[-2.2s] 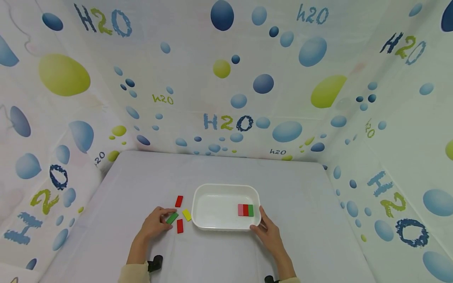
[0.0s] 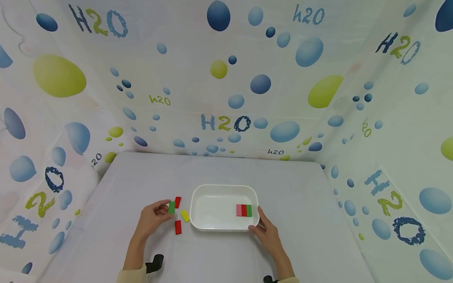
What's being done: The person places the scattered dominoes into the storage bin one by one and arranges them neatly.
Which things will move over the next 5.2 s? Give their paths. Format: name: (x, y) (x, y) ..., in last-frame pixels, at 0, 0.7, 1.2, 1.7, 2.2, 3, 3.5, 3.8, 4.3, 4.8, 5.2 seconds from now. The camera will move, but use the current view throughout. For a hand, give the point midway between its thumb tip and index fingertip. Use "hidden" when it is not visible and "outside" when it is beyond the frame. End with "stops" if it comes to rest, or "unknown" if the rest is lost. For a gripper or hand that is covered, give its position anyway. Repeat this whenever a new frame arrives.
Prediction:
green domino: (172, 208) (203, 197) (224, 199) (231, 205) (233, 209) stops
left hand: (168, 208) (197, 198) (218, 200) (225, 205) (226, 208) (227, 210) (227, 210) (227, 210) (227, 209) (226, 203) (206, 201)

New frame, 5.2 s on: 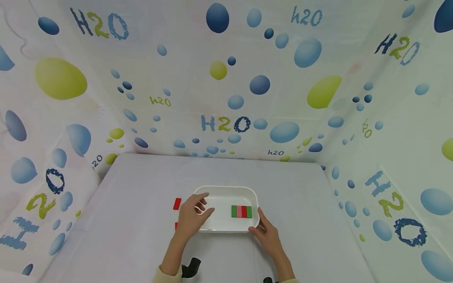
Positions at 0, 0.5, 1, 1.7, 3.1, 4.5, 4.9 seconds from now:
red domino: (176, 226) (176, 226) (176, 226) (176, 226) (177, 227) (177, 212) (193, 201)
left hand: (206, 202) (166, 210) (167, 223) (173, 227) (173, 226) (172, 210) (188, 201)

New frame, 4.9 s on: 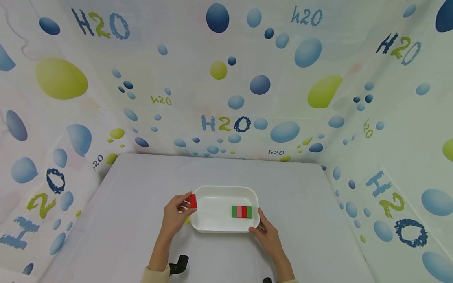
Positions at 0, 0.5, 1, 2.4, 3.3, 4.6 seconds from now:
red domino: (193, 201) (213, 200) (222, 202) (228, 210) stops
left hand: (188, 201) (209, 199) (217, 202) (222, 209) (222, 211) (223, 198)

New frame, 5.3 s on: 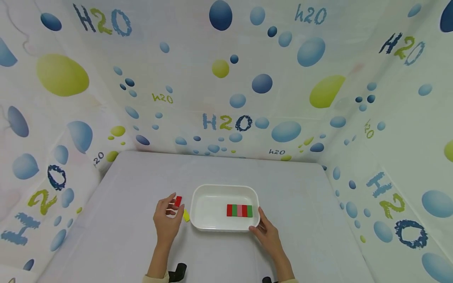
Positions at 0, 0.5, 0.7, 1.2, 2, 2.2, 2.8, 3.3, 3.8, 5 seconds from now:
yellow domino: (186, 215) (186, 215) (186, 215) (186, 215) (185, 215) (185, 215) (185, 216) (182, 217) (174, 213) (196, 195)
left hand: (173, 199) (171, 214) (174, 216) (177, 217) (181, 215) (181, 216) (180, 217) (176, 217) (169, 214) (191, 196)

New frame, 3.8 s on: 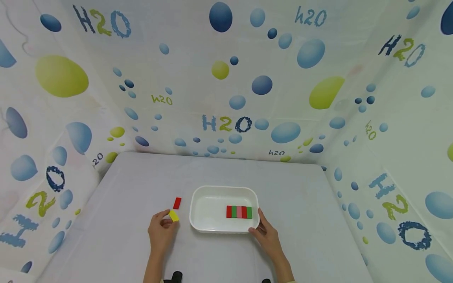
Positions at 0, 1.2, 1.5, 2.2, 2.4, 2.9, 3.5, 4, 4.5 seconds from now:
yellow domino: (173, 215) (195, 197) (203, 198) (217, 204) (220, 205) (224, 209) (224, 212) (223, 216) (223, 218)
left hand: (168, 216) (191, 198) (197, 197) (211, 203) (214, 205) (216, 208) (216, 210) (215, 215) (216, 217)

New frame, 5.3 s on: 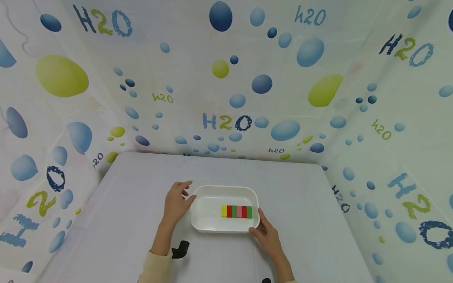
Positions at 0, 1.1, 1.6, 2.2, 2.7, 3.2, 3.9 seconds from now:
red domino: (178, 202) (178, 202) (178, 202) (177, 202) (177, 203) (176, 201) (175, 190)
left hand: (188, 189) (168, 201) (170, 201) (171, 202) (172, 203) (171, 202) (170, 190)

